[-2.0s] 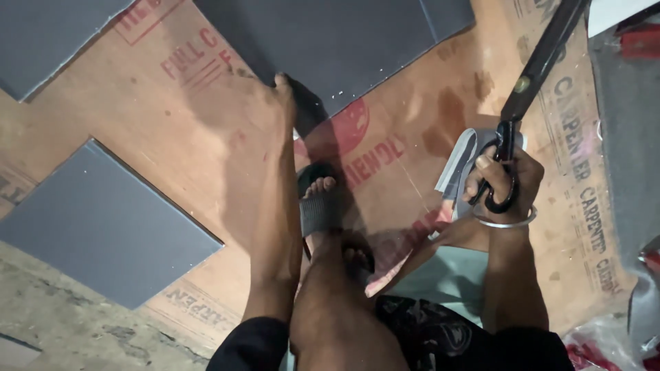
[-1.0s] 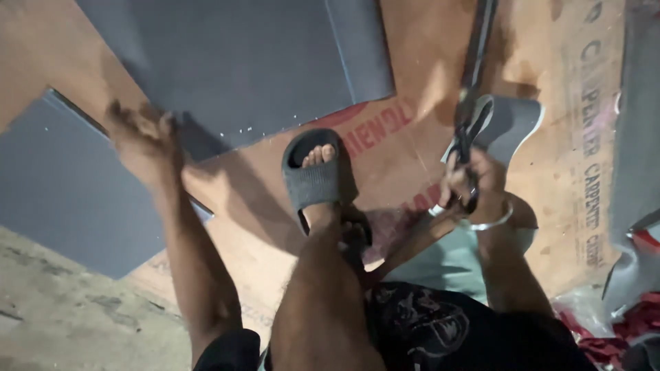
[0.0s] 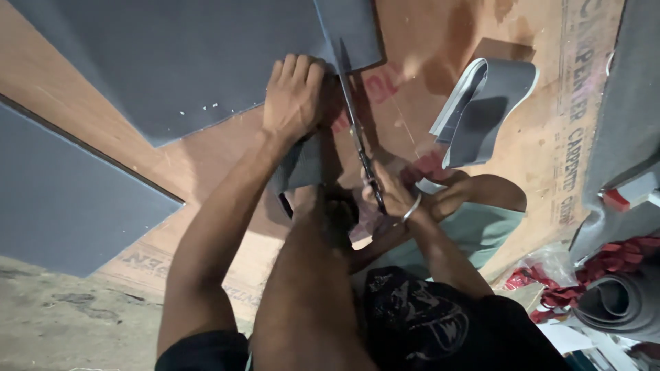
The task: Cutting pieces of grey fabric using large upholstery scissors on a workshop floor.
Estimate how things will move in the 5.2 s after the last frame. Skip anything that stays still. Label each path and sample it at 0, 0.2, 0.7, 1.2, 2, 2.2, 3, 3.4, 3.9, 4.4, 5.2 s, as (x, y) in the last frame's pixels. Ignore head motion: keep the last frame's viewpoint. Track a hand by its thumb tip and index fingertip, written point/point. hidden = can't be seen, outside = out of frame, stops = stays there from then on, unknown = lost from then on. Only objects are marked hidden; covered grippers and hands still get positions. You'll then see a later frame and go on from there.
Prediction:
large black upholstery scissors: (357, 139) (355, 126) (356, 117) (347, 82) (338, 41) (337, 26) outside outside outside outside outside
grey fabric panel with white specks: (191, 52) (191, 52) (191, 52) (191, 52) (191, 52) (191, 52) (191, 52) (191, 52) outside outside (55, 223)
left hand: (321, 84)/(318, 70) (325, 81)/(322, 59) (327, 87)/(327, 65) (329, 83)/(328, 63) (325, 84)/(323, 66) (326, 89)/(323, 66) (326, 88)/(324, 66) (327, 86)/(324, 68) (285, 80)/(273, 60) (109, 46)/(64, 51) (1, 269)/outside
right hand: (363, 187)/(364, 174) (360, 177)/(360, 163) (359, 166)/(362, 160) (346, 133)/(358, 134) (333, 99)/(346, 106) (333, 83)/(347, 94) outside/(325, 18) outside/(315, 0) outside (288, 17)/outside (134, 172)/(138, 138)

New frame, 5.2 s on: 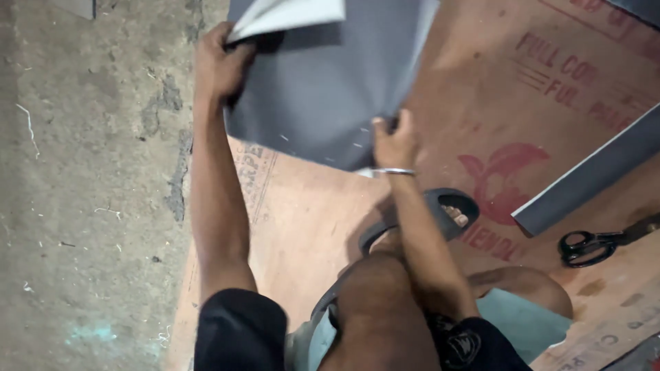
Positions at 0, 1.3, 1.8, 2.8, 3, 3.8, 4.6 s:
large black upholstery scissors: (629, 235) (629, 235) (629, 235) (629, 235) (629, 235) (629, 235) outside
grey fabric panel with white specks: (325, 82) (318, 68) (298, 38) (289, 35) stops
narrow grey fabric strip with white backing: (590, 170) (590, 170) (590, 170) (598, 182) (596, 196) hidden hidden
left hand: (252, 49)/(248, 39) (243, 41)/(227, 29) (228, 42)/(207, 19) (567, 184)/(552, 166) (575, 210)/(574, 182) (301, 211)/(288, 201) unknown
right hand: (381, 121)/(403, 113) (377, 88)/(386, 83) (384, 92)/(391, 75) (574, 219)/(561, 217) (604, 239)/(550, 223) (648, 301)/(649, 312) (608, 270)/(606, 267)

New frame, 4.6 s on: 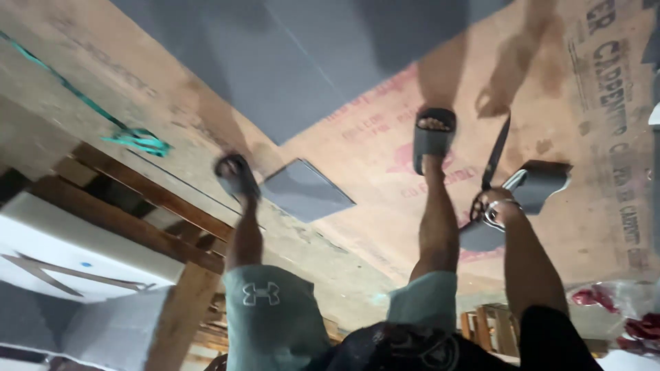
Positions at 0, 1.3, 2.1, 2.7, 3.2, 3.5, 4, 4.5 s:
large black upholstery scissors: (490, 175) (136, 99) (153, 74) (150, 67) (151, 55) (157, 46) (172, 38) (168, 31)
left hand: (224, 322)/(224, 318) (158, 47)/(164, 47) (161, 47)/(161, 47) (161, 50)/(159, 47) (157, 49)/(158, 47) (153, 51)/(157, 47) (150, 50)/(153, 47) (156, 51)/(154, 47)
right hand: (480, 193)/(477, 194) (114, 126)/(124, 116) (136, 93)/(150, 89) (136, 81)/(143, 85) (137, 67)/(145, 68) (150, 60)/(158, 58) (156, 56)/(164, 58) (162, 43)/(172, 49)

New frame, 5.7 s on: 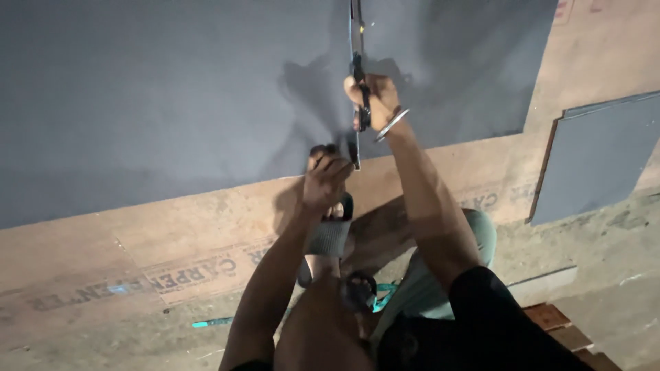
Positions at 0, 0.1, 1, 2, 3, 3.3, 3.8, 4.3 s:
large black upholstery scissors: (357, 36) (358, 18) outside outside outside outside outside outside
left hand: (342, 174)/(351, 165) (344, 176)/(351, 165) (360, 117)/(363, 95) (359, 129)/(364, 108) (360, 125)/(363, 102) (362, 119)/(364, 98) (364, 128)/(366, 104) (380, 107)/(361, 93)
right hand: (345, 75)/(353, 88) (349, 50)/(351, 71) outside/(346, 21) outside outside outside outside outside

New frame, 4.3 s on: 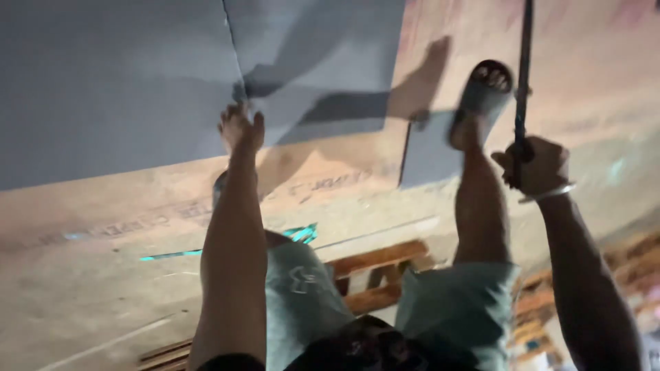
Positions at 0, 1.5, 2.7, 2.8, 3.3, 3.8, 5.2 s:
large black upholstery scissors: (523, 93) outside outside outside outside (358, 1) (325, 21)
left hand: (261, 116)/(248, 103) (410, 15)/(399, 17) (406, 21)/(400, 22) (405, 21)/(398, 21) stops
right hand: (488, 150)/(504, 154) (516, 16)/(504, 6) (445, 19)/(453, 4) (441, 20)/(444, 6) (418, 15)/(429, 2) (393, 18)/(402, 7) (340, 19)/(349, 5)

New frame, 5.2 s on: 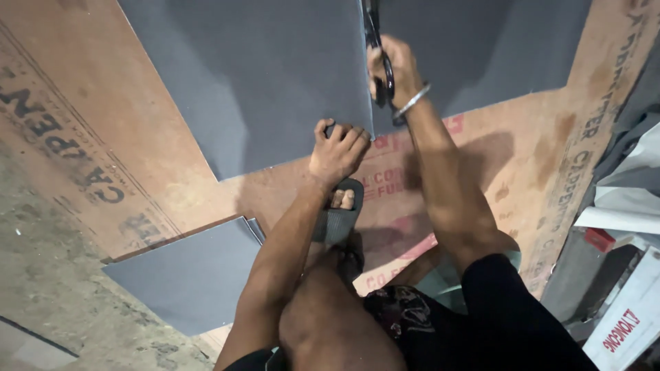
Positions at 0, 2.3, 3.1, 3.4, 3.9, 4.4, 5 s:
large black upholstery scissors: (372, 21) (503, 149) (503, 149) (503, 149) (503, 149) (498, 147) (496, 193)
grey fabric panel: (258, 74) (291, 83) (273, 77) (301, 82) (315, 103) (308, 111) (324, 109)
left hand: (364, 144)/(366, 135) (302, 173)/(309, 172) (245, 178)/(256, 179) (242, 189)/(251, 192) (356, 217)/(350, 230) (337, 179)/(354, 170) (354, 168)/(358, 150)
right hand: (371, 49)/(374, 66) (442, 36)/(445, 29) (375, 73)/(318, 67) (399, 59)/(402, 42) (481, 116)/(504, 104) (443, 172)/(466, 172) (468, 250)/(471, 248)

